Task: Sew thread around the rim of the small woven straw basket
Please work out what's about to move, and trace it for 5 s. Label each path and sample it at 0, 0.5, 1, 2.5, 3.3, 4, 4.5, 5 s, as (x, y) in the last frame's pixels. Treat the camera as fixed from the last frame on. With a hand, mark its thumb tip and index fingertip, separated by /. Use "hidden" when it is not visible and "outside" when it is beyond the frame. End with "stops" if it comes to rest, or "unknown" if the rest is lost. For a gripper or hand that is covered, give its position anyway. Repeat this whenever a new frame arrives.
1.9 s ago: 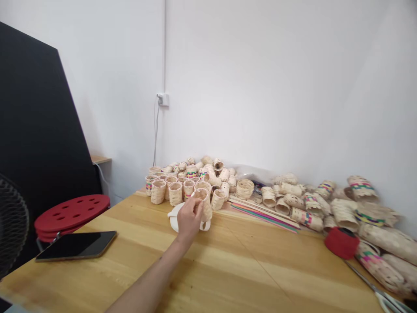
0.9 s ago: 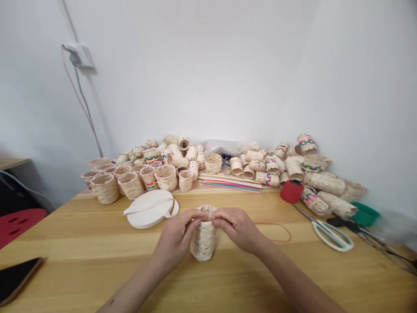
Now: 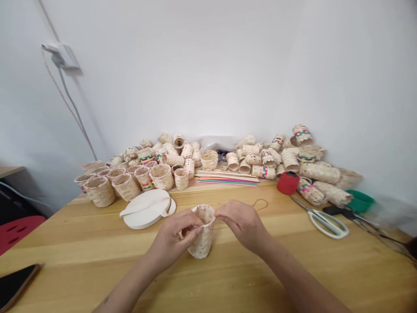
small woven straw basket: (202, 232) (202, 232) (203, 234) (208, 236) (201, 231) (196, 228) (194, 226) (194, 214)
thin red sewing thread with needle: (258, 204) (256, 203) (254, 203) (256, 203) (255, 204) (225, 221) hidden hidden
left hand: (201, 226)/(204, 233) (202, 228)/(207, 233) (203, 231)/(206, 242) (207, 237)/(213, 244) (202, 220)/(204, 229) (191, 211)/(196, 216) (188, 210)/(193, 212) (192, 221)/(199, 218)
right hand: (220, 217)/(213, 216) (220, 215)/(212, 222) (219, 218)/(213, 228) (216, 227)/(213, 238) (208, 227)/(201, 227) (188, 305)/(185, 287) unknown

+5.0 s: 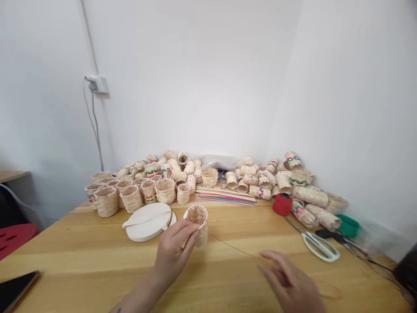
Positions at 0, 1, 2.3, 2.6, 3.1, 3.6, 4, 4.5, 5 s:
small woven straw basket: (197, 225) (197, 225) (201, 239) stops
thin red sewing thread with needle: hidden (253, 244) (238, 256) (250, 241) stops
left hand: (196, 231)/(202, 229) (195, 228)/(202, 223) (190, 227)/(198, 214) (193, 229)/(203, 224) (196, 231)/(203, 233) (198, 229)/(202, 233) (197, 232)/(203, 234) (197, 231)/(202, 234) (196, 231)/(199, 236)

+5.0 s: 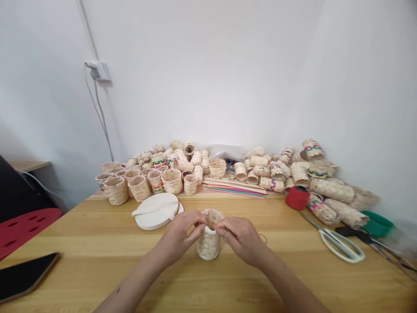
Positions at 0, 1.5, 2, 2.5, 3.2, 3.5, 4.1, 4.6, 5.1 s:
thin red sewing thread with needle: (263, 237) (260, 238) (227, 238) (262, 237) (262, 237) (234, 241) (233, 243) (229, 242) (227, 240)
left hand: (204, 225)/(206, 230) (208, 228)/(214, 222) (208, 229)/(218, 231) (211, 231)/(215, 236) (212, 231)/(217, 229) (208, 223)/(210, 229) (210, 229)/(211, 238) (212, 236)/(212, 245) (213, 237)/(216, 246)
right hand: (219, 230)/(215, 234) (215, 230)/(213, 236) (221, 228)/(216, 222) (219, 231)/(216, 235) (218, 229)/(216, 234) (229, 216)/(220, 212) (227, 220)/(219, 222) (224, 225)/(219, 232) (224, 229)/(219, 238)

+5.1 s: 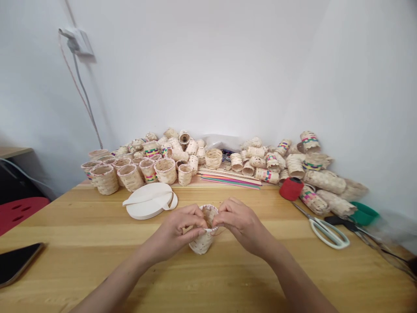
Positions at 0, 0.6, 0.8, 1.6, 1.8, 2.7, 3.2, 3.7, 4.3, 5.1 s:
small woven straw basket: (204, 230) (202, 232) (202, 232) (200, 231) (199, 233) (190, 207) (174, 196) (201, 222) (202, 221) (205, 224)
thin red sewing thread with needle: (221, 230) (222, 233) (231, 236) (235, 233) (232, 237) (200, 222) (233, 227) (263, 231) (259, 213) (249, 201)
left hand: (207, 228)/(209, 236) (207, 229)/(209, 239) (208, 230)/(208, 240) (204, 225)/(203, 233) (205, 226)/(205, 233) (184, 197)/(187, 201) (171, 190)/(174, 192) (201, 216)/(202, 223) (200, 218)/(203, 220) (205, 224)/(208, 231)
right hand: (218, 219)/(213, 228) (216, 220)/(213, 229) (213, 220)/(212, 229) (212, 214)/(207, 220) (211, 217)/(206, 219) (169, 298)/(168, 277) unknown

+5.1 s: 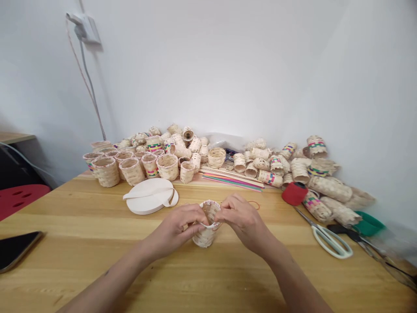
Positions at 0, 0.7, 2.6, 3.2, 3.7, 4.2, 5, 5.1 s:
small woven straw basket: (207, 224) (208, 227) (169, 189) (164, 183) (198, 204) (208, 221) stops
thin red sewing thread with needle: (253, 204) (250, 204) hidden hidden (239, 236) (259, 212) stops
left hand: (206, 225)/(209, 231) (210, 229)/(215, 238) (168, 187)/(174, 184) (164, 184)/(171, 182) (198, 215)/(202, 216) (203, 215)/(209, 215) (205, 218)/(211, 218) (206, 218)/(212, 219)
right hand: (221, 214)/(216, 223) (219, 221)/(217, 234) unknown

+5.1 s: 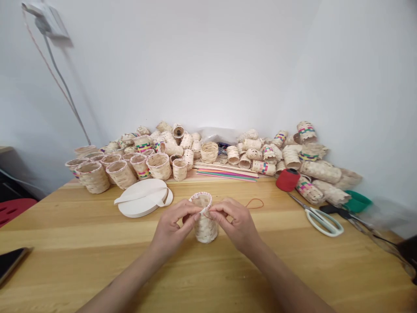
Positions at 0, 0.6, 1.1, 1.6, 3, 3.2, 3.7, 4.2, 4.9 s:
small woven straw basket: (204, 218) (204, 219) (202, 212) (204, 214) (200, 206) (200, 205) (196, 202) (197, 202) (197, 207)
left hand: (199, 214)/(206, 214) (201, 216)/(208, 214) (198, 218)/(207, 213) (199, 216)/(206, 215) (199, 219)/(209, 216) (198, 218)/(208, 215) (195, 213)/(204, 211) (198, 216)/(206, 212) (194, 211)/(204, 204)

